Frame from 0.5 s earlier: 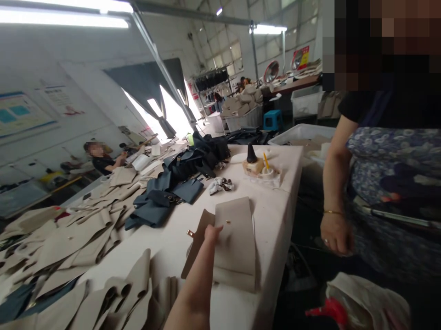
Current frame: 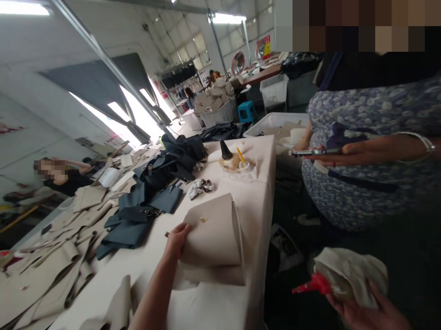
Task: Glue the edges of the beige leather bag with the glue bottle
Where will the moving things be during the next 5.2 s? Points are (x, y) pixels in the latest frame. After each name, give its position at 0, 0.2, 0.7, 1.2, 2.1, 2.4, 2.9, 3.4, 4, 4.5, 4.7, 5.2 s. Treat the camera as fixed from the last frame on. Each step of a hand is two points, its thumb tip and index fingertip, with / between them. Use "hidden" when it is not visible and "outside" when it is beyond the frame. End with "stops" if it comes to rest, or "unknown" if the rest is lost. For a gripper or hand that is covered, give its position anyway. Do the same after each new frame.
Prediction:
beige leather bag: (212, 240) (213, 241) (228, 254) (228, 254) (231, 255) (233, 251) (236, 247) (234, 244) (234, 244) (235, 246) (235, 248) (234, 251)
cloth-wrapped glue bottle with red nozzle: (345, 277) (343, 267) (328, 253) (314, 237) (330, 232) (314, 231) (296, 223) (293, 218) (289, 214) (288, 218) (288, 221) (289, 227)
left hand: (192, 225)/(193, 225) (191, 228)/(190, 228) (207, 231)/(207, 230) (205, 230)/(205, 230) (208, 235)/(208, 236) (210, 232)/(209, 232) (213, 231)/(212, 231) (211, 231)/(210, 232) (211, 230)/(210, 230) (211, 231)/(209, 232) stops
right hand: (359, 275)/(344, 273) (354, 268)/(343, 262) (335, 251)/(329, 243) (317, 235)/(314, 230) (342, 226)/(333, 222) (319, 231)/(317, 222) (298, 216)/(298, 214) (293, 217)/(293, 212) (285, 213)/(290, 206) (285, 218)/(291, 209) (285, 222)/(291, 213) (285, 228)/(292, 218)

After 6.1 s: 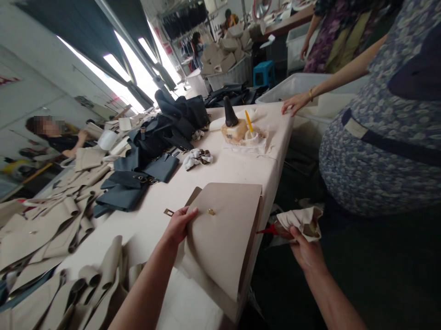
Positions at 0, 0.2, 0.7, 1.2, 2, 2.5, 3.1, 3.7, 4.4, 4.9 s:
beige leather bag: (221, 237) (221, 237) (220, 240) (220, 240) (219, 241) (219, 241) (218, 244) (214, 248) stops
cloth-wrapped glue bottle with red nozzle: (295, 224) (295, 230) (298, 228) (293, 242) (289, 252) (292, 254) (284, 265) (282, 269) (292, 252) (304, 280)
left hand: (200, 210)/(201, 210) (200, 211)/(200, 211) (199, 214)/(199, 214) (197, 217)/(197, 215) (195, 220)/(196, 217) (193, 221)/(195, 218) (191, 225)/(194, 217) (182, 227)/(194, 216) (189, 225)/(194, 222) (200, 201)/(203, 200)
right hand: (291, 224)/(300, 214) (291, 231)/(299, 221) (292, 229)/(302, 219) (288, 245)/(299, 231) (284, 255)/(291, 241) (287, 257)/(295, 242) (279, 270)/(285, 253) (275, 277)/(284, 255) (285, 256)/(295, 240) (301, 282)/(305, 264)

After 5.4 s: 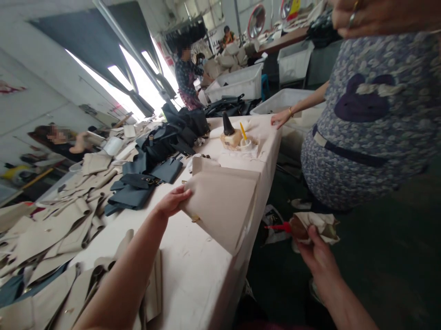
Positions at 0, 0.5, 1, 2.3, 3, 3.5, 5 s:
beige leather bag: (221, 203) (221, 214) (219, 217) (216, 233) (209, 232) stops
cloth-wrapped glue bottle with red nozzle: (310, 227) (288, 220) (277, 225) (270, 238) (266, 244) (273, 237) (268, 246)
left hand: (192, 192)/(196, 188) (194, 208)/(197, 204) (190, 213)/(193, 211) (185, 234)/(186, 233) (182, 222)/(182, 221) stops
right hand: (308, 223)/(308, 218) (284, 219)/(289, 213) (272, 225)/(277, 220) (266, 239)/(272, 229) (264, 245)/(269, 236) (267, 240)/(277, 230) (268, 240)/(269, 238)

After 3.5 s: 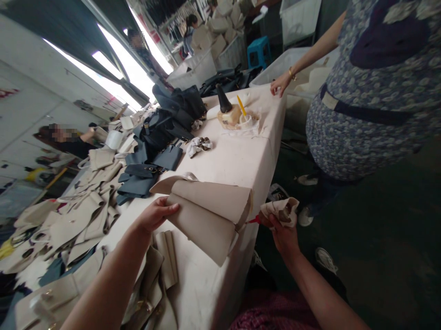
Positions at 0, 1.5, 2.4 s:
beige leather bag: (209, 214) (210, 212) (213, 186)
cloth-wrapped glue bottle with red nozzle: (277, 213) (272, 222) (297, 205)
left hand: (179, 207)/(181, 205) (180, 206)/(181, 205) (174, 167)/(176, 166)
right hand: (271, 215)/(281, 205) (272, 216)/(273, 214) (296, 200)/(298, 196)

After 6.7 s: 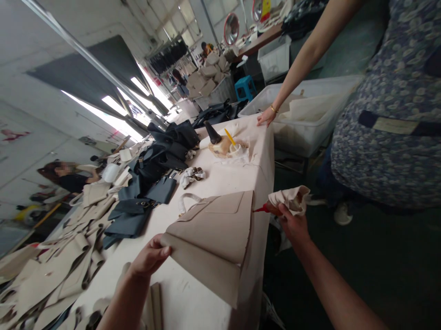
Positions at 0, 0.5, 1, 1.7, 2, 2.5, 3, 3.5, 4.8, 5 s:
beige leather bag: (215, 237) (214, 241) (215, 242) (215, 243) (214, 244) (214, 247) stops
cloth-wrapped glue bottle with red nozzle: (286, 202) (281, 208) (281, 216) (284, 212) (285, 222) (281, 234) (280, 237) (278, 243) (277, 263) (276, 267)
left hand: (169, 250)/(173, 250) (168, 256)/(172, 254) (170, 259)/(174, 258) (169, 263)/(172, 262) (168, 265)/(172, 264) (170, 269)/(173, 268) (174, 273)/(178, 270) (179, 282)/(183, 282) (179, 286)/(183, 283) (180, 287)/(184, 282)
right hand: (281, 203)/(290, 196) (274, 211)/(286, 202) (275, 218)/(285, 208) (277, 213)/(287, 205) (277, 225)/(286, 216) (276, 236)/(283, 225) (274, 240)/(282, 229) (273, 247)/(282, 236) (269, 266)/(282, 250) (269, 270)/(279, 256)

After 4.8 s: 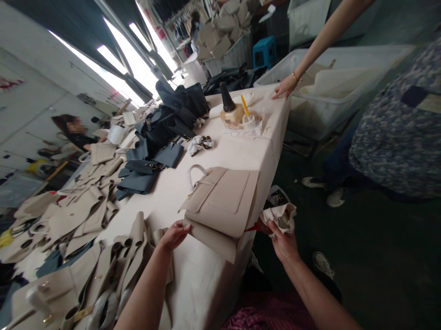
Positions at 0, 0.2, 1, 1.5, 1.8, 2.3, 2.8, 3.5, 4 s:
cloth-wrapped glue bottle with red nozzle: (276, 219) (275, 222) (275, 220) (273, 220) (270, 227) (273, 225) (293, 225) (308, 238) (297, 234)
left hand: (190, 227)/(193, 226) (191, 228)/(194, 226) (190, 222)/(195, 219) (191, 209)/(190, 209) (189, 209)/(184, 207) (189, 210)/(190, 205) (186, 205)/(188, 202) (183, 200)/(188, 191) (183, 193)/(183, 190)
right hand: (270, 220)/(282, 211) (269, 223)/(278, 215) (270, 220)/(277, 213) (269, 220)/(277, 212) (267, 227)/(273, 220) (268, 228)/(277, 219) (289, 222)/(291, 215) (305, 233)/(311, 228) (296, 230)/(301, 225)

